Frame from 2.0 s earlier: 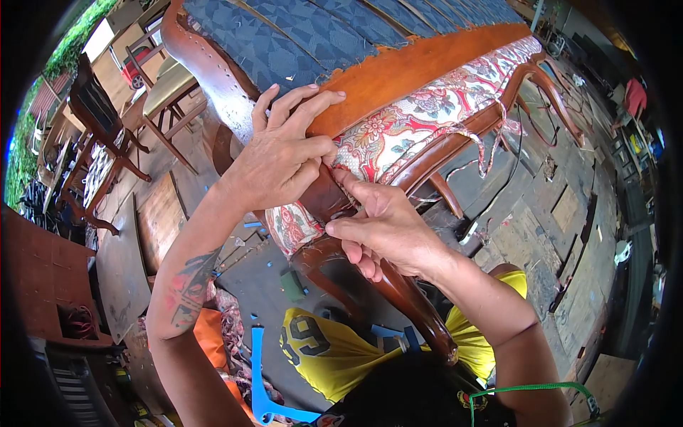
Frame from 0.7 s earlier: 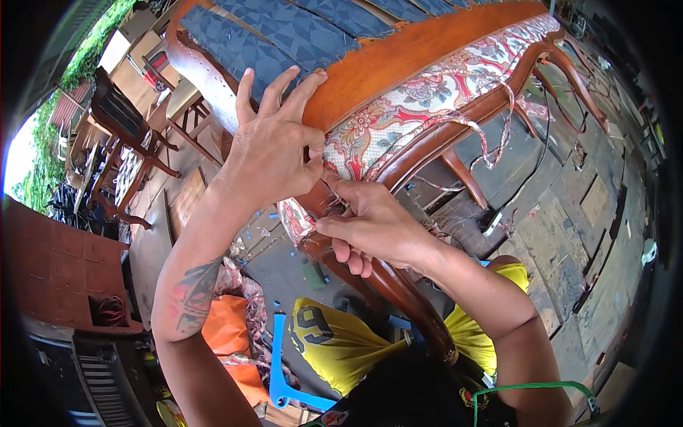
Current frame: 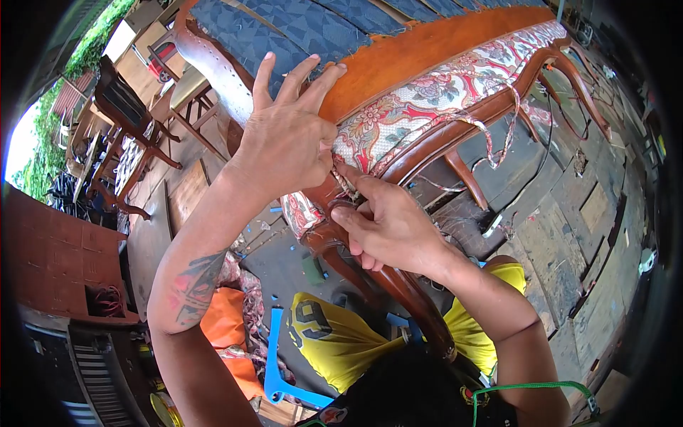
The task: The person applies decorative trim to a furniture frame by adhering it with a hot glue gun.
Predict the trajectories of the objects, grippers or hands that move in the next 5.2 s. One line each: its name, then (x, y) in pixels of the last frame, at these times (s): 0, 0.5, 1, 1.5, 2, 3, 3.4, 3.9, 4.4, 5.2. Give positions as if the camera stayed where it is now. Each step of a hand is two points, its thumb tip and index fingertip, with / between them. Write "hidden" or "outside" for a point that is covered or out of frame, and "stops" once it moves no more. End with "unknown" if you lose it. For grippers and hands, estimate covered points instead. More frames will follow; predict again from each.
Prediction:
left hand: (316, 149)/(317, 149) (317, 148)/(317, 148) (317, 150)/(316, 149) (315, 150)/(315, 150) (308, 141)/(318, 147) (308, 142)/(313, 148) (306, 146)/(307, 153) (318, 148)/(315, 148) (312, 147)/(310, 149) (297, 168)/(319, 159)

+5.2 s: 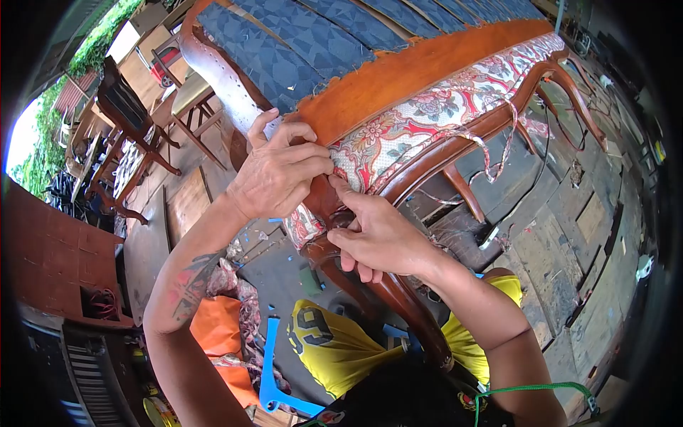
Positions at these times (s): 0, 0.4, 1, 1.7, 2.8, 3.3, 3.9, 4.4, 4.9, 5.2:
left hand: (300, 180)/(322, 172) (302, 182)/(325, 171) (305, 184)/(326, 173) (313, 180)/(327, 172) (310, 189)/(326, 176) (319, 187)/(328, 177) (340, 187)/(330, 180) (340, 191)/(329, 177) (351, 219)/(329, 174) (347, 220)/(329, 168)
right hand: (332, 236)/(339, 183) (334, 234)/(341, 184) (338, 227)/(343, 186) (336, 235)/(341, 189) (336, 237)/(340, 188) (388, 218)/(372, 176) (486, 213)/(447, 190) (489, 214)/(451, 192) (480, 214)/(444, 193) (473, 213)/(438, 194)

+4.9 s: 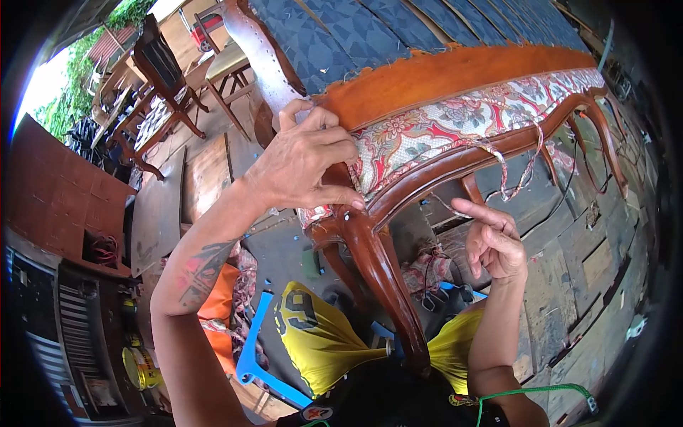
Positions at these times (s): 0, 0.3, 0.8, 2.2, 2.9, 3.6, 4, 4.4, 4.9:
floral fabric trim cord: (476, 143) (474, 143) (471, 142) (473, 141) (459, 141) (446, 141) (448, 141) (454, 141) (454, 141)
left hand: (358, 207)/(346, 160) (355, 208)/(346, 154) (317, 156)/(332, 143) (328, 157)/(339, 151) (335, 152)/(341, 150) (335, 152)/(338, 152) (329, 155)/(335, 152) (333, 155)/(337, 153) (334, 157)/(339, 155)
right hand: (486, 229)/(455, 201) (479, 227)/(449, 201) (472, 229)/(441, 204) (470, 230)/(438, 204) (341, 196)/(352, 161) (333, 199)/(348, 165) (336, 201)/(351, 163) (336, 207)/(355, 165) (330, 208)/(353, 169)

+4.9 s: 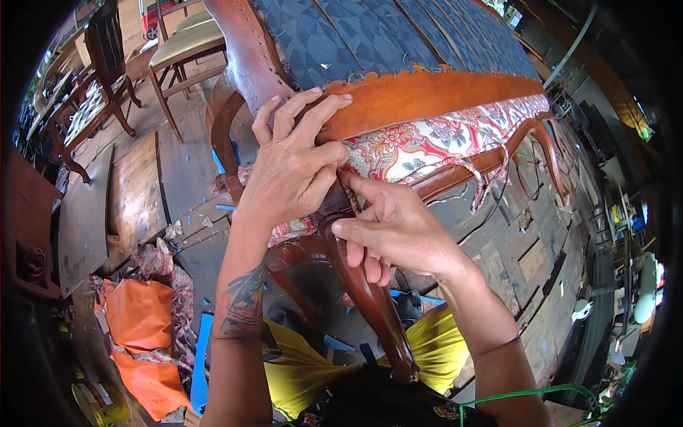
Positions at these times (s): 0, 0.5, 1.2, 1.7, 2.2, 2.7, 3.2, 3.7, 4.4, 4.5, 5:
left hand: (326, 166)/(330, 164) (324, 166)/(330, 165) (325, 167)/(329, 166) (325, 165)/(328, 166) (325, 166)/(326, 167) (328, 178)/(326, 168) (330, 171)/(329, 164) (317, 189)/(334, 178) (313, 169)/(327, 158) (313, 166)/(327, 156) (366, 220)/(375, 198)
right hand: (335, 227)/(342, 180) (340, 226)/(340, 185) (351, 241)/(354, 190) (348, 248)/(351, 193) (350, 245)/(348, 197) (353, 247)/(349, 197) (354, 253)/(350, 197) (353, 259)/(345, 197) (370, 281)/(358, 218) (377, 292)/(359, 235) (449, 277)/(433, 248)

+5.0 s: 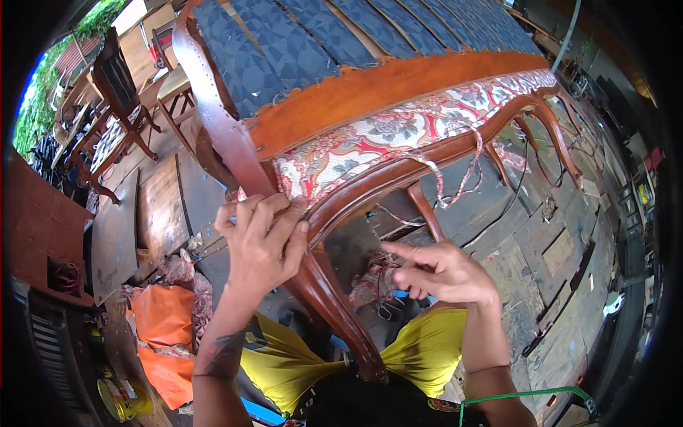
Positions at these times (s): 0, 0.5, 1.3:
floral fabric trim cord: (414, 156) (425, 158) (434, 125)
left hand: (300, 223)/(302, 203) (369, 168)/(369, 159) (372, 161)/(371, 153)
right hand: (398, 278)/(383, 247) (440, 165)/(439, 155) (464, 112)/(454, 108)

